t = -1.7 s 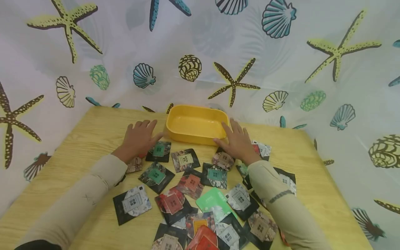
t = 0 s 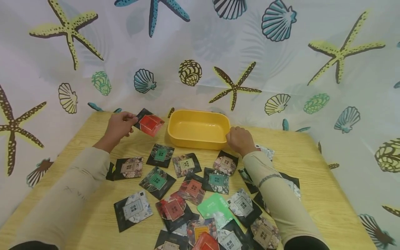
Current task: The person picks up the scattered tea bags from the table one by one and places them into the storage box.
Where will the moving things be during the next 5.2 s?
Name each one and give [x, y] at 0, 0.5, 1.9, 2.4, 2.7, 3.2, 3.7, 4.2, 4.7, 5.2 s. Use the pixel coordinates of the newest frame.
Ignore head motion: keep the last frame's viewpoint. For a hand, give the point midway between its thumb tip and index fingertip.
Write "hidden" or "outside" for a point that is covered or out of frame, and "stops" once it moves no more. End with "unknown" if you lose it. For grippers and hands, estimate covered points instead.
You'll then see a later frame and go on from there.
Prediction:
bright red and black tea bag: [149, 123] [181, 121] [195, 128] stops
green and black tea bag: [161, 156] [161, 156] [161, 156] [161, 155] [156, 149] [162, 115] [181, 125] [179, 128] [181, 129] [185, 133]
left hand: [143, 119] [175, 118] [160, 152] [158, 156] [153, 149] [156, 114] [179, 125] [178, 127] [179, 127] [168, 129]

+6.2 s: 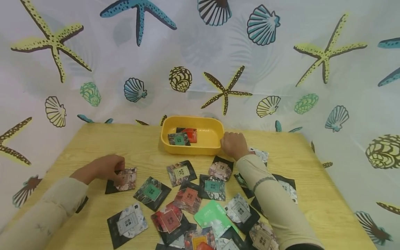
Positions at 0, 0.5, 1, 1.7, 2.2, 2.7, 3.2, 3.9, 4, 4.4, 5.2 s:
pinkish brown and black tea bag: [123, 180] [120, 179] [148, 134] [185, 134] [185, 141] stops
yellow and black tea bag: [181, 172] [181, 172] [181, 172] [181, 172] [181, 172] [181, 172] [181, 172] [183, 172] [184, 175] [182, 174] [193, 134]
left hand: [128, 175] [128, 168] [148, 129] [180, 130] [179, 132] [171, 150] [171, 167] [178, 169] [177, 170] [180, 168] [191, 135]

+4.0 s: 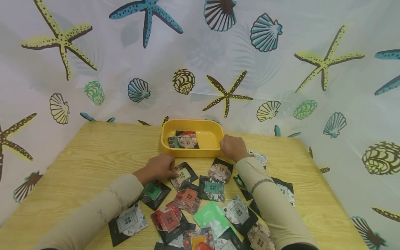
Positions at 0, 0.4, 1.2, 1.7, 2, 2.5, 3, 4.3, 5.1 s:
yellow and black tea bag: [184, 176] [182, 174] [194, 135] [195, 141] [198, 138] [203, 139] stops
green and black tea bag: [154, 193] [154, 193] [154, 193] [154, 193] [154, 193] [154, 193] [152, 192] [171, 149] [187, 137]
left hand: [178, 171] [180, 169] [192, 137] [195, 139] [199, 140] [189, 154] [153, 179] [166, 143] [182, 132]

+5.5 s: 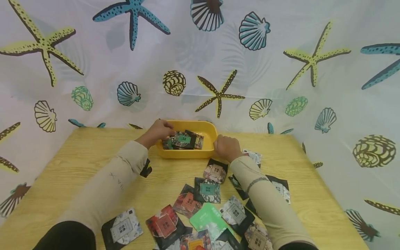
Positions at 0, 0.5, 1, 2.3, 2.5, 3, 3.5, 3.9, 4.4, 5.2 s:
dark red and black tea bag: [166, 226] [166, 226] [166, 226] [182, 143] [185, 137] [194, 141] [197, 141] stops
left hand: [177, 129] [164, 165] [167, 211] [175, 137] [181, 132] [190, 137] [189, 145] [186, 186] [191, 197] [183, 196]

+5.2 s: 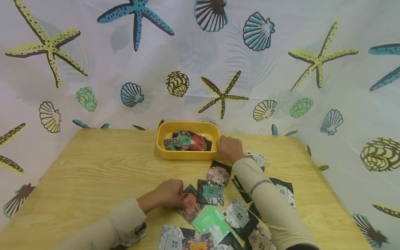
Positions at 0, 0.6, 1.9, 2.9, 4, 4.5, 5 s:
salmon red and black tea bag: [190, 203] [195, 156] [209, 139] stops
white and black tea bag: [134, 237] [134, 237] [134, 237] [133, 223] [184, 143] [176, 135] [181, 136]
left hand: [186, 198] [186, 153] [197, 134] [135, 213] [175, 142] [168, 131] [180, 132]

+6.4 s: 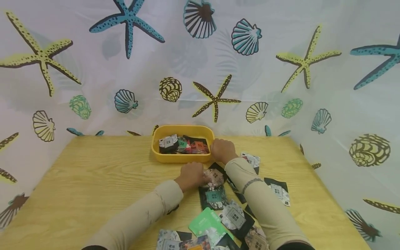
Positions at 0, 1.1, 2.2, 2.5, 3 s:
pinkish brown and black tea bag: [214, 176] [214, 179] [192, 142] [192, 146] [192, 147]
left hand: [206, 178] [204, 176] [184, 145] [183, 143] [201, 171]

